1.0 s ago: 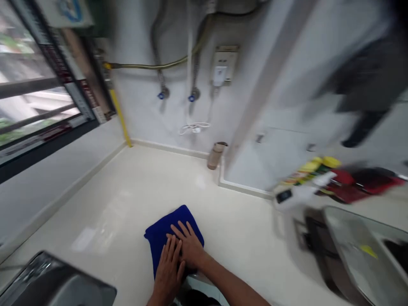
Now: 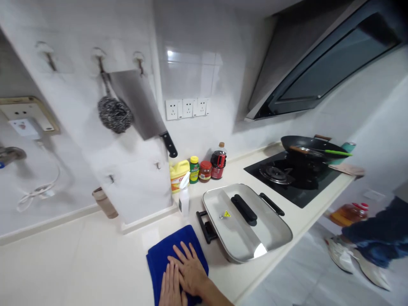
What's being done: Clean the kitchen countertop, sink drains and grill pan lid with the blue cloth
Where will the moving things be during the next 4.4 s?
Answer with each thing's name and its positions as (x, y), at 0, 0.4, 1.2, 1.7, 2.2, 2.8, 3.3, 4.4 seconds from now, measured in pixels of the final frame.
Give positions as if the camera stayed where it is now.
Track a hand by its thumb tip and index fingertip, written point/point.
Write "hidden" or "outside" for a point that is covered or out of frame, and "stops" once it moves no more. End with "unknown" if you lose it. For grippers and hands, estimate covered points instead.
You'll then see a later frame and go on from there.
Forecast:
blue cloth: (175, 259) (182, 233) (182, 240) (185, 221) (185, 221) (185, 221) hidden (191, 219)
square electric grill pan with glass lid: (244, 221) (244, 221) (244, 221) (243, 220) (234, 205) (238, 205) (234, 205) (234, 205)
white spray bottle: (184, 196) (184, 196) (184, 196) (184, 196) (184, 196) (184, 196) (184, 198) (105, 254)
left hand: (178, 288)/(177, 269) (177, 263)/(175, 245) (192, 243)/(190, 238) (207, 229)/(201, 228) (206, 208)/(203, 212) (204, 214)/(202, 216) (191, 207)/(175, 199) (115, 252)/(100, 249)
right hand: (174, 273)/(167, 256) (173, 249)/(168, 235) (289, 213)/(287, 214) (265, 199)/(268, 207) (252, 186)/(254, 192) (255, 186)/(256, 191) unknown

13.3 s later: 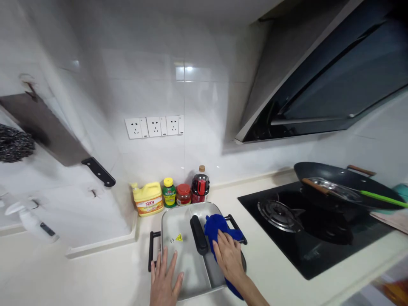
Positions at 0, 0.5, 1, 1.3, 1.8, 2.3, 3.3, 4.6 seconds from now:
blue cloth: (223, 242) (200, 212) (225, 252) (192, 270) (179, 227) (170, 249) (159, 259) (215, 221)
left hand: (173, 272)/(176, 254) (174, 276)/(176, 256) (174, 276)/(172, 253) (168, 280)/(164, 257) (167, 284)/(165, 259) (172, 289)/(169, 266) (170, 301)/(176, 295) (204, 241)/(205, 224)
right hand: (215, 242)/(212, 233) (198, 213)/(193, 211) (217, 274)/(218, 263) (184, 286)/(183, 277) (169, 219)/(172, 213) (170, 248)/(167, 240) (167, 265)/(164, 251) (216, 222)/(217, 213)

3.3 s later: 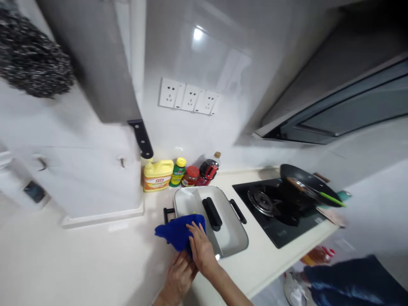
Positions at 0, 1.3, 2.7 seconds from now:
blue cloth: (182, 233) (223, 203) (222, 194)
left hand: (195, 267)/(199, 262) (220, 219)/(222, 205) (221, 217)/(222, 204)
right hand: (191, 238)/(185, 226) (225, 203)/(224, 196) (224, 190)/(222, 186)

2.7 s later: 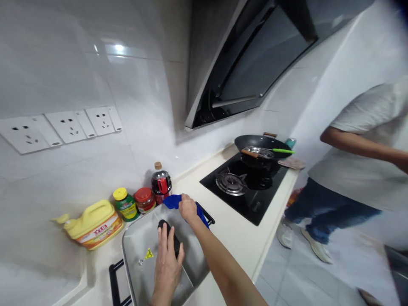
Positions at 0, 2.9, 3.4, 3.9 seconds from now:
blue cloth: (184, 207) (208, 226) (217, 262) (187, 305)
left hand: (178, 245)/(174, 229) (183, 240)/(177, 226) (182, 247)/(176, 229) (183, 253)/(172, 229)
right hand: (183, 202)/(182, 198) (207, 222)/(200, 229) (224, 251)/(213, 245) (193, 298)/(192, 280)

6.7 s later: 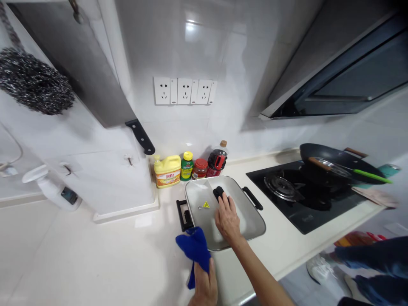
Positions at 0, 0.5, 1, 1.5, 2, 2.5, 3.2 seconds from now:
blue cloth: (194, 250) (197, 215) (190, 189) (194, 192) (180, 230) (127, 289) (118, 302)
left hand: (213, 265)/(210, 259) (210, 214)/(203, 201) (201, 185)/(197, 179) (209, 192)/(207, 183) (166, 224)/(174, 215) (111, 293)/(128, 280) outside/(63, 292)
right hand: (219, 211)/(219, 198) (221, 211)/(219, 198) (221, 211)/(220, 197) (217, 211)/(219, 197) (208, 235)/(206, 218) (144, 283)/(144, 283) (141, 255)/(144, 235)

